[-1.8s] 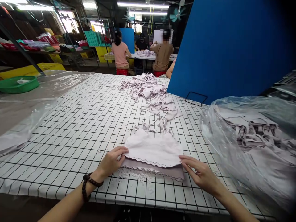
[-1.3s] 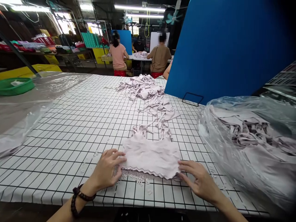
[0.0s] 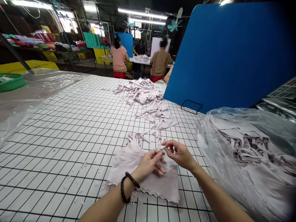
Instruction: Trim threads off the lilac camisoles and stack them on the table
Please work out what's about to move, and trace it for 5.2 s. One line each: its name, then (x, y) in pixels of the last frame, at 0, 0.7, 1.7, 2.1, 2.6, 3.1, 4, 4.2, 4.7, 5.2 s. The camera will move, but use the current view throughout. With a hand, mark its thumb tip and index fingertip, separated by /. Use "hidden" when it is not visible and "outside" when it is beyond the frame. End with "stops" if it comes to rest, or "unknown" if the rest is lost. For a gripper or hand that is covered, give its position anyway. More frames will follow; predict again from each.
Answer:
left hand: (162, 152)/(162, 153) (166, 170)/(162, 169) (158, 164)/(157, 164) (158, 163)/(157, 164) (158, 163)/(157, 165) (158, 164)/(155, 160) (140, 153)/(141, 154) (140, 153)/(141, 154) (139, 153)/(141, 152) (131, 144)/(140, 149)
right hand: (167, 149)/(166, 148) (168, 171)/(168, 172) (158, 159)/(159, 161) (158, 160)/(157, 163) (162, 162)/(163, 164) (168, 142)/(167, 140) (142, 134)/(141, 131) (141, 136)/(139, 135) (151, 127)/(149, 128) (145, 120)/(142, 118)

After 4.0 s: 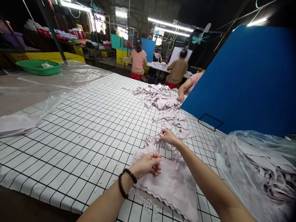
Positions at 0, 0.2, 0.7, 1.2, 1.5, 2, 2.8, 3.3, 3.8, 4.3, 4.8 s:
left hand: (163, 158)/(161, 159) (162, 158)/(160, 159) (161, 158)/(160, 157) (152, 146)/(159, 154) (147, 141)/(160, 148) (158, 151)/(160, 157) (155, 160)/(152, 158) (156, 159)/(152, 160) (156, 160)/(152, 160) (155, 160)/(151, 158) (157, 151)/(151, 152)
right hand: (160, 139)/(160, 136) (161, 140)/(158, 139) (170, 133)/(168, 134) (167, 126)/(164, 123) (160, 148)/(153, 143) (164, 151)/(158, 149) (155, 156)/(154, 160) (154, 156)/(155, 161) (155, 158)/(156, 163) (159, 141)/(155, 140) (189, 130)/(190, 131)

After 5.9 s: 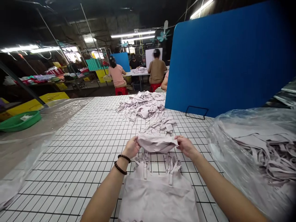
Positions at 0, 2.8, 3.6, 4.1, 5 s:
lilac camisole: (157, 143) (150, 153) (152, 151) (157, 144) (155, 157)
left hand: (140, 136)/(143, 139) (140, 138)/(139, 138) (129, 127)/(126, 125) (129, 135)/(131, 134) (130, 146)/(125, 144)

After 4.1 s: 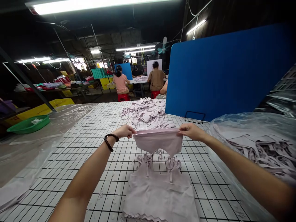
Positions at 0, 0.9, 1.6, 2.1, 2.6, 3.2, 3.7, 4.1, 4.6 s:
lilac camisole: (158, 141) (158, 152) (162, 122) (162, 162) (163, 195) (162, 199) (160, 197) stops
left hand: (134, 135)/(135, 134) (135, 143)/(130, 142) (137, 115)/(139, 108) (137, 153)/(142, 153) (130, 199)/(138, 202) (133, 215)/(141, 209) (182, 196)/(183, 185) (178, 190)/(178, 182) (178, 190)/(179, 182)
right hand: (176, 133)/(179, 135) (179, 147)/(182, 146) (181, 115)/(186, 112) (187, 167)/(191, 168) outside/(198, 220) outside (168, 148)/(168, 146) (171, 137)/(171, 138) (168, 145)/(170, 144)

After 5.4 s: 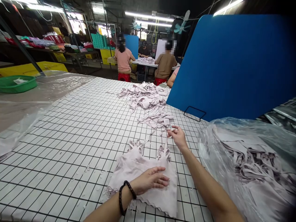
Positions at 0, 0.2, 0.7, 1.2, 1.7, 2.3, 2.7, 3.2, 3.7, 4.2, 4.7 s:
left hand: (163, 172)/(165, 170) (156, 161)/(164, 166) (163, 172)/(165, 176) (163, 175)/(162, 181) (161, 173)/(158, 172) (160, 173)/(158, 175) (160, 173)/(157, 173) (160, 172)/(159, 172) (145, 161)/(146, 160) (134, 151)/(138, 148) (134, 151)/(138, 149)
right hand: (167, 131)/(172, 127) (163, 156)/(158, 149) (166, 172)/(158, 166) (163, 174)/(161, 176) (164, 168)/(165, 173) (163, 172)/(162, 173) (163, 168)/(161, 170) (168, 150)/(166, 146) (151, 134)/(149, 131) (154, 135)/(149, 133) (161, 138)/(154, 137)

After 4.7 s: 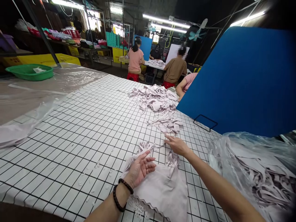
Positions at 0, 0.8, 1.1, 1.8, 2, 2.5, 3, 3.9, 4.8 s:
left hand: (146, 154)/(149, 151) (146, 154)/(148, 151) (146, 155)/(148, 152) (147, 155)/(148, 152) (147, 155)/(148, 152) (144, 152)/(151, 151) (144, 152)/(152, 154) (146, 156)/(149, 160) (147, 170)/(147, 168)
right hand: (171, 144)/(164, 141) (162, 141)/(159, 139) (155, 142)/(154, 142) (165, 135)/(162, 134) (167, 131)/(163, 130) (152, 148)/(144, 143) (157, 168)/(145, 154) (148, 152)/(147, 154) (150, 168)/(150, 169)

